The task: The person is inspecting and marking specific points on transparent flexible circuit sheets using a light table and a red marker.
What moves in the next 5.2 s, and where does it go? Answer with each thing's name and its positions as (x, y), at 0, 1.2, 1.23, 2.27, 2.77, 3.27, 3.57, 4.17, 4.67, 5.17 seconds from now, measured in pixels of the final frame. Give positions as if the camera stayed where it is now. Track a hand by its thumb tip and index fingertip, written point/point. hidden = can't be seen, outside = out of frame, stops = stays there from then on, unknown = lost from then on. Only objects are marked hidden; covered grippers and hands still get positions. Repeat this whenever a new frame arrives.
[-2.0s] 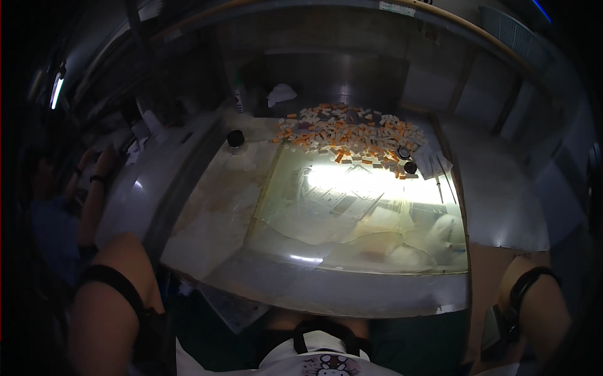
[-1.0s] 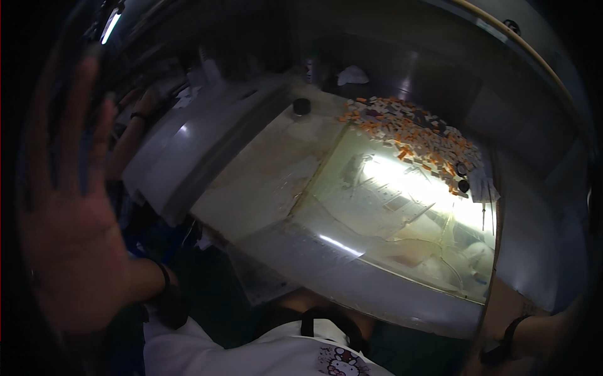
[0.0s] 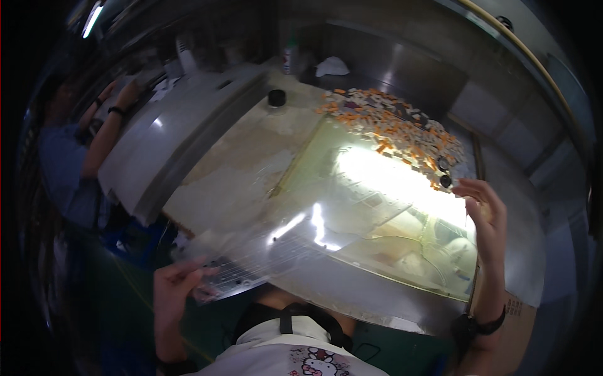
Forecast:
transparent flexible circuit sheet: (256, 254) (508, 245) (523, 251) (507, 271) (519, 277) hidden hidden hidden hidden hidden
transparent flexible circuit sheet: hidden hidden hidden hidden hidden (190, 112) (175, 124) (191, 111) (386, 198) (400, 211)
left hand: (199, 275)/(203, 261) (516, 220)/(510, 226) (514, 227)/(507, 231) (481, 244)/(472, 249) (440, 214)/(422, 218) (216, 119)/(205, 101) (198, 134)/(194, 114) (196, 148)/(197, 110) (334, 225)/(368, 199) (345, 227)/(375, 209)
right hand: (466, 201)/(462, 182) (560, 290)/(563, 288) (556, 292)/(558, 290) (533, 302)/(537, 298) (557, 290)/(557, 291) unknown

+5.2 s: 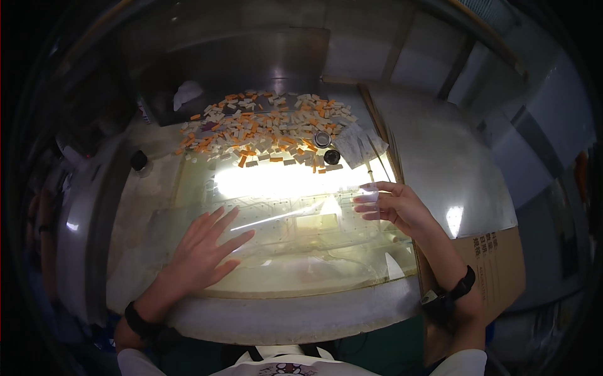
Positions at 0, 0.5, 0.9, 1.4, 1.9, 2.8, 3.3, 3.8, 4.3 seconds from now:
transparent flexible circuit sheet: (278, 224) (274, 221) (265, 226) (242, 215) (241, 214) (245, 202) (251, 201) (251, 203) (232, 242)
left hand: (234, 263)/(251, 235) (232, 267)/(247, 236) (234, 258)/(241, 227) (143, 186)/(152, 184) (150, 185)/(168, 192) (124, 176)/(156, 176) (122, 176)/(156, 176) (124, 183)/(142, 176) (123, 261)/(117, 238)
right hand: (374, 198)/(362, 189) (370, 201)/(362, 190) (379, 204)/(368, 191) (390, 194)/(387, 190) (390, 193)/(389, 187) (392, 184)/(387, 168) (396, 181)/(386, 169) (385, 185)/(380, 173) (359, 206)/(349, 211)

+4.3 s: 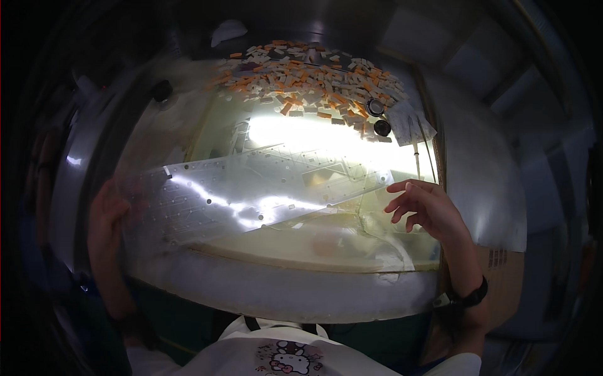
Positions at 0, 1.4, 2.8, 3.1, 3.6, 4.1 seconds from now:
transparent flexible circuit sheet: (254, 196) (230, 176) (250, 192) (267, 173) (285, 167) (263, 172)
left hand: (124, 204)/(121, 176) (103, 238)/(99, 233) (301, 216)/(342, 191) (312, 192)/(323, 187) (250, 203)/(243, 199) (257, 232)/(256, 213)
right hand: (405, 186)/(391, 189) (366, 131)/(360, 138) (350, 140)/(359, 158) (347, 141)/(362, 163) (362, 136)/(370, 153) (414, 139)/(419, 125)

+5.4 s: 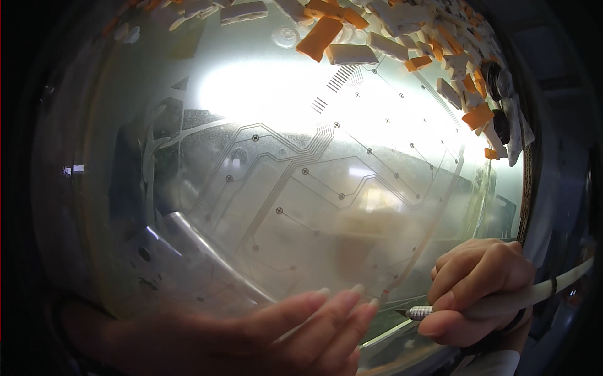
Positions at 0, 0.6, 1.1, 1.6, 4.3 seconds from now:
transparent flexible circuit sheet: (283, 221) (286, 218) (290, 214) hidden (292, 213)
left hand: (339, 363)/(349, 354) (341, 359)/(343, 353) (349, 351)/(353, 345) unknown
right hand: (410, 331)/(452, 297) (395, 305)/(442, 290) (416, 314)/(454, 301) (413, 284)/(457, 281) (414, 294)/(463, 285)

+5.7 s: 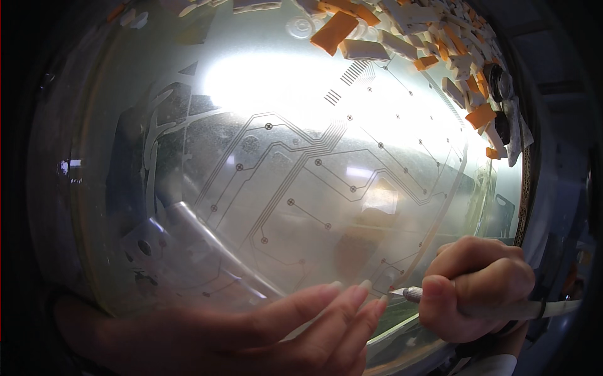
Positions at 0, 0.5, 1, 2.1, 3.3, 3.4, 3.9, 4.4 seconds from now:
white pen-style craft knife: (495, 309) (495, 309) (496, 308) (497, 308) (458, 270) (456, 271) (457, 272) (512, 290)
right hand: (414, 298)/(461, 289) (414, 300)/(463, 289) (413, 299)/(464, 289) (416, 294)/(461, 290) (382, 295)/(420, 247) (386, 280)/(425, 240) (377, 286)/(417, 244) (480, 335)/(432, 254)

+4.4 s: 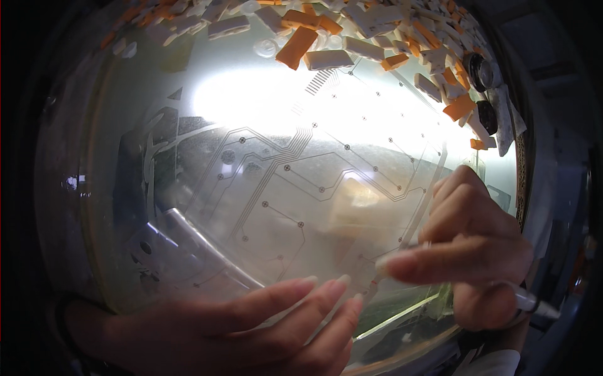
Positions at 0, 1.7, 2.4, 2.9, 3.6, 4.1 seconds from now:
white pen-style craft knife: (490, 287) (483, 297) (442, 280) (425, 287) (436, 288) (427, 288)
right hand: (452, 334)/(403, 250) (390, 312)/(417, 292) (385, 308)/(403, 260) (375, 281)/(387, 256) (371, 292)/(392, 257) (372, 286)/(393, 251)

